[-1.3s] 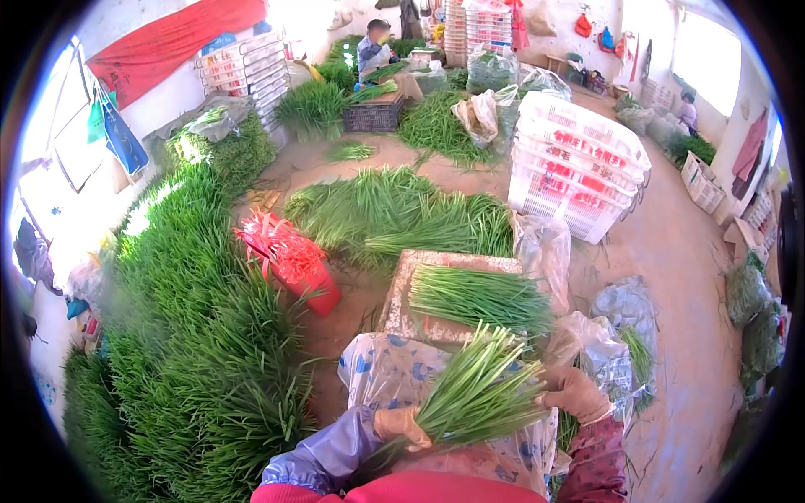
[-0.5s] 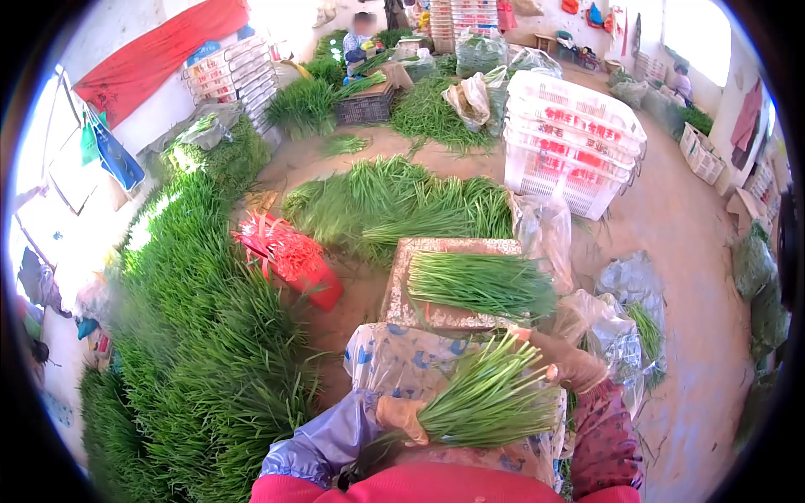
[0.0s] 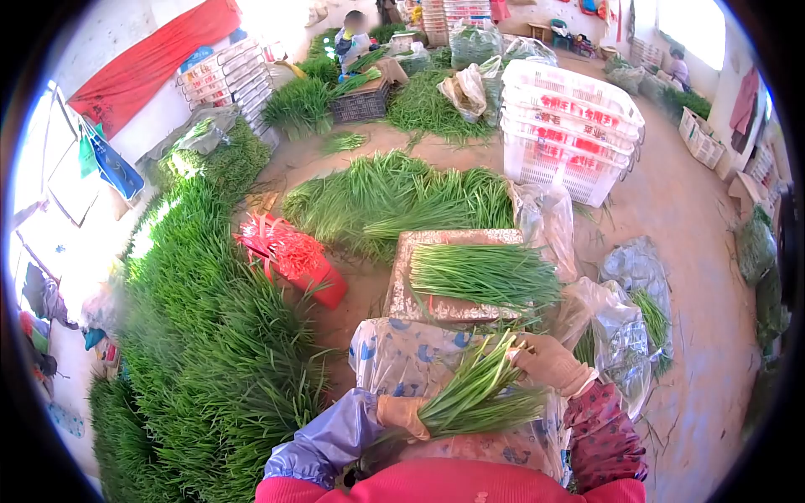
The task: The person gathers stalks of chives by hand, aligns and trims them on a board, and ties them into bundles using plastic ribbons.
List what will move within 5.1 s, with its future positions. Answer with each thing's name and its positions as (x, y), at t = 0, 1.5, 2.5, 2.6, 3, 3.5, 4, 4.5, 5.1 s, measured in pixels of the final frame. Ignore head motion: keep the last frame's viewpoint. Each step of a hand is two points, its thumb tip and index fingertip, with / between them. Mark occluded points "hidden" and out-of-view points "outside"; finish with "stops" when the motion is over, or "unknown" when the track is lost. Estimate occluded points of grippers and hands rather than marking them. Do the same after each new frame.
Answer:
handful of green chives: (468, 396) (423, 351) (437, 360) (439, 364) (466, 402) (468, 392) (469, 394) (412, 332) (466, 372)
left hand: (430, 440)/(453, 429) (408, 402)/(437, 384) (422, 408)/(443, 383) (421, 409)/(441, 385) (423, 442)/(449, 417) (428, 437)/(457, 414) (429, 441)/(452, 430) (398, 398)/(426, 375) (426, 413)/(437, 374)
right hand: (510, 354)/(513, 359) (577, 434)/(577, 428) (496, 340)/(503, 324) (503, 337)/(505, 328) (595, 298)/(595, 288) (510, 354)/(502, 316) (548, 325)/(549, 317) (536, 392)/(525, 378) (501, 313)/(472, 312)

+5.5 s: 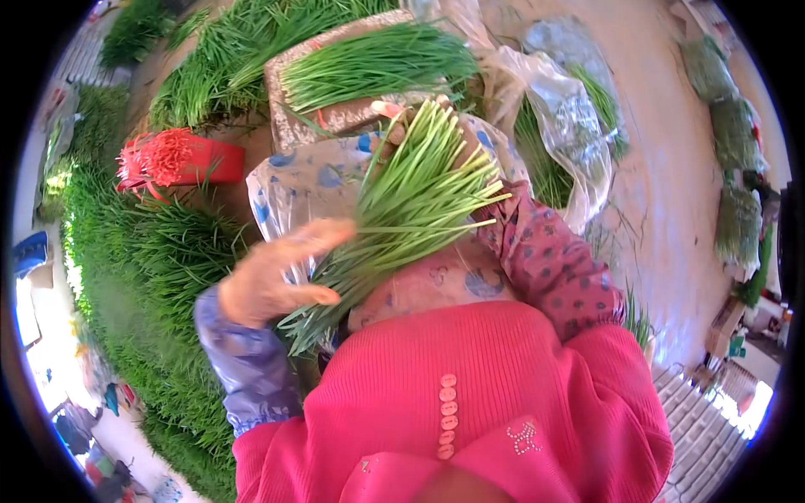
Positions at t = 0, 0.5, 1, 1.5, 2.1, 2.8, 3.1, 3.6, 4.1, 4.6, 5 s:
handful of green chives: (400, 216) (414, 215) (406, 209) (401, 217) (399, 212) (404, 223) (402, 222) (392, 221) (401, 225) (395, 233) (520, 147)
left hand: (331, 298)/(338, 209) (398, 256)/(420, 205) (406, 245)/(413, 213) (404, 250)/(403, 223) (394, 251)/(391, 222) (397, 268)/(395, 235) (395, 265)/(397, 230) (375, 275)/(385, 229) (360, 250)/(391, 234) (391, 248)/(369, 160) (433, 255)/(370, 136)
right hand: (451, 98)/(383, 108) (453, 93)/(385, 121) (432, 120)/(434, 85) (417, 161)/(424, 140) (642, 201)/(644, 184) (525, 160)/(521, 149) (599, 211)/(597, 195) (482, 214)/(476, 200) (464, 198)/(441, 100) (402, 203)/(390, 124) (596, 37)/(594, 24)

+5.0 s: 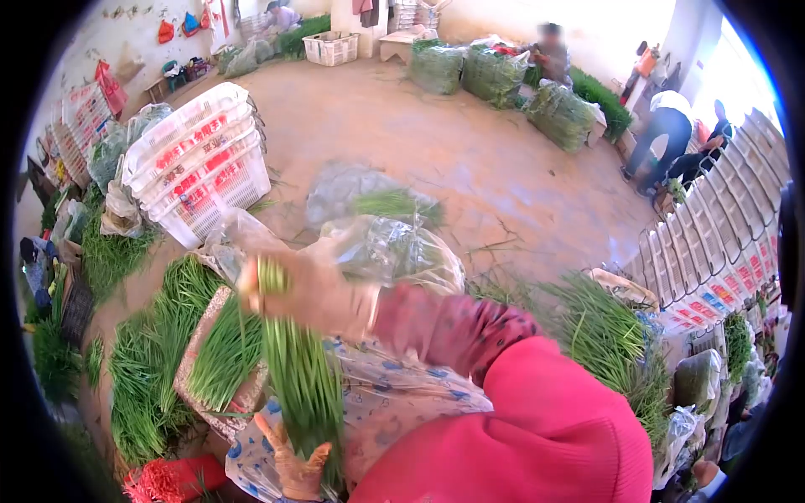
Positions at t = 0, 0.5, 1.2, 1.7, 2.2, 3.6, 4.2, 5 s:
handful of green chives: (302, 371) (309, 251) (313, 426) (212, 408) (161, 416) (210, 361) hidden hidden
left hand: (335, 449)/(253, 414) (291, 465)/(229, 401) (233, 429)/(282, 386) (147, 393)/(146, 365) (113, 391)/(94, 365) (310, 392)/(307, 391) (223, 383)/(199, 356) (224, 380)/(207, 364)
right hand: (254, 304)/(251, 291) (215, 238)/(193, 223) (246, 412)/(220, 404) (251, 380)/(230, 367) (205, 402)/(161, 332) (213, 356)/(189, 348) (216, 366)/(202, 359) (189, 349)/(192, 344)

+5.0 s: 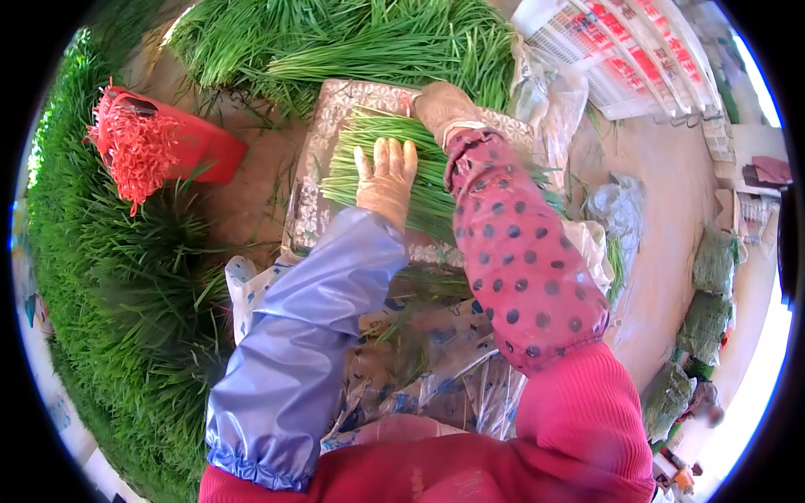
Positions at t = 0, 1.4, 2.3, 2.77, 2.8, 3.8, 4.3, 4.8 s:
large bundle of aligned chives: (428, 170) (442, 190) (442, 190) (442, 190) (442, 190) (457, 184) stops
red plastic ribbon: hidden (371, 230) (414, 143) (379, 228) (380, 228) (426, 195) (423, 154) (416, 162)
left hand: (394, 181)/(407, 142) (353, 257)/(339, 247) (361, 261)/(350, 245) (372, 271)/(356, 269) (373, 272)/(357, 272) (408, 227)/(410, 212) (406, 174)/(383, 129) (406, 171)/(381, 131)
right hand: (417, 100)/(424, 99) (414, 139)/(422, 142) (416, 141)/(423, 138) (415, 141)/(423, 136) (415, 142)/(423, 136) (416, 143)/(422, 140) (418, 147)/(420, 142) (415, 151)/(413, 145)

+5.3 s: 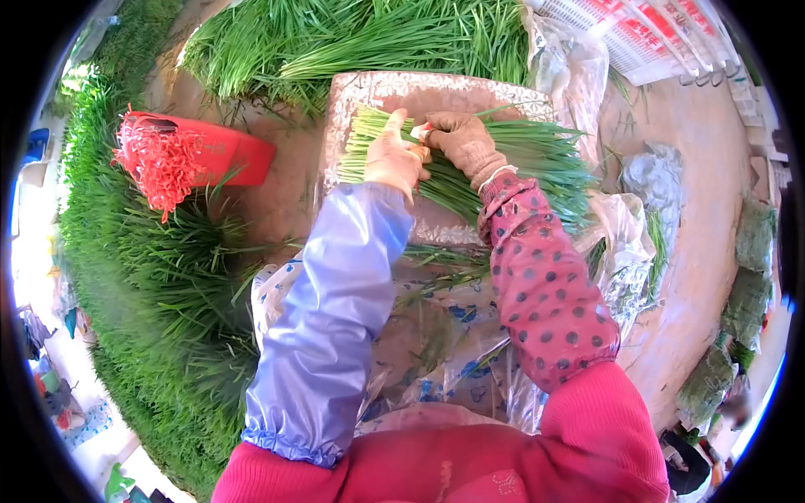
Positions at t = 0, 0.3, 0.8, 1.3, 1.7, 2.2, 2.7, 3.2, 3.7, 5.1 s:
large bundle of aligned chives: (465, 161) (471, 156) (490, 159) (453, 170) (479, 107) (500, 124) (458, 159) (455, 153) (466, 146) (458, 152)
red plastic ribbon: (421, 141) (421, 150) (406, 130) (418, 173) (397, 154) (400, 162) (418, 190) (418, 171) (414, 176) (422, 164)
left hand: (420, 148)/(397, 109) (426, 158)/(417, 103) (411, 153)/(411, 141) (415, 165)/(411, 151) (393, 154)/(389, 144) (396, 149)/(383, 139) (418, 161)/(395, 130) (426, 191)/(388, 121) (404, 178)/(389, 139) (511, 146)/(522, 108)
right hand: (418, 133)/(416, 126) (428, 120)/(427, 116) (422, 130)/(423, 114) (524, 198)/(523, 146) (617, 53)/outside (614, 143)/(576, 87) (434, 196)/(417, 181) (421, 136)/(416, 144) (419, 214)/(424, 218) (421, 297)/(419, 295)

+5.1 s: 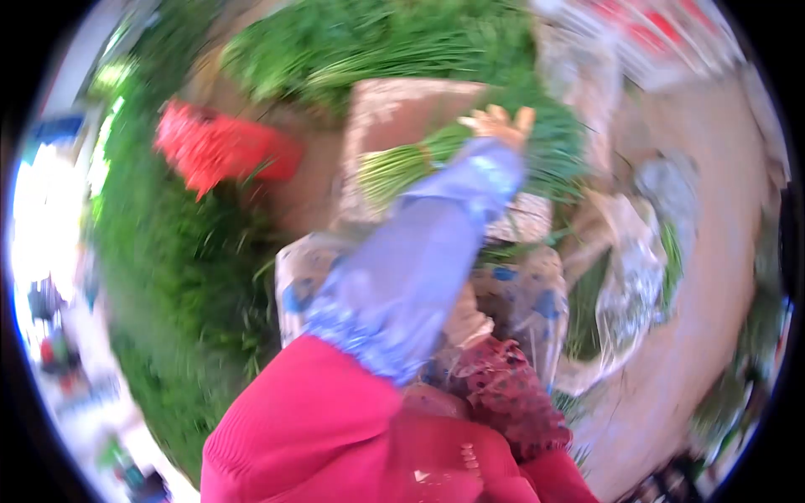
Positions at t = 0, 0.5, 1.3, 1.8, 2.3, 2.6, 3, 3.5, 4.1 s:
large bundle of aligned chives: (465, 151) (367, 90) (247, 305) (299, 377) (289, 380) (283, 380) (283, 378) (297, 372) (301, 398)
red plastic ribbon: (428, 157) (395, 219) (293, 372) hidden hidden hidden hidden hidden hidden
left hand: (511, 144)/(522, 109) (349, 93)/(337, 57) (266, 335)/(254, 320) (298, 401)/(296, 394) (311, 407)/(306, 404) (303, 403)/(299, 399) (308, 395)/(304, 391) (316, 401)/(312, 398) (319, 409)/(313, 406)
right hand: (422, 278)/(420, 276) (434, 270)/(434, 265) (466, 240)/(459, 229) (421, 246)/(419, 240) (429, 245)/(430, 239) (323, 263)/(331, 246) (252, 365)/(228, 357) (243, 315)/(249, 303) (251, 282)/(255, 280)

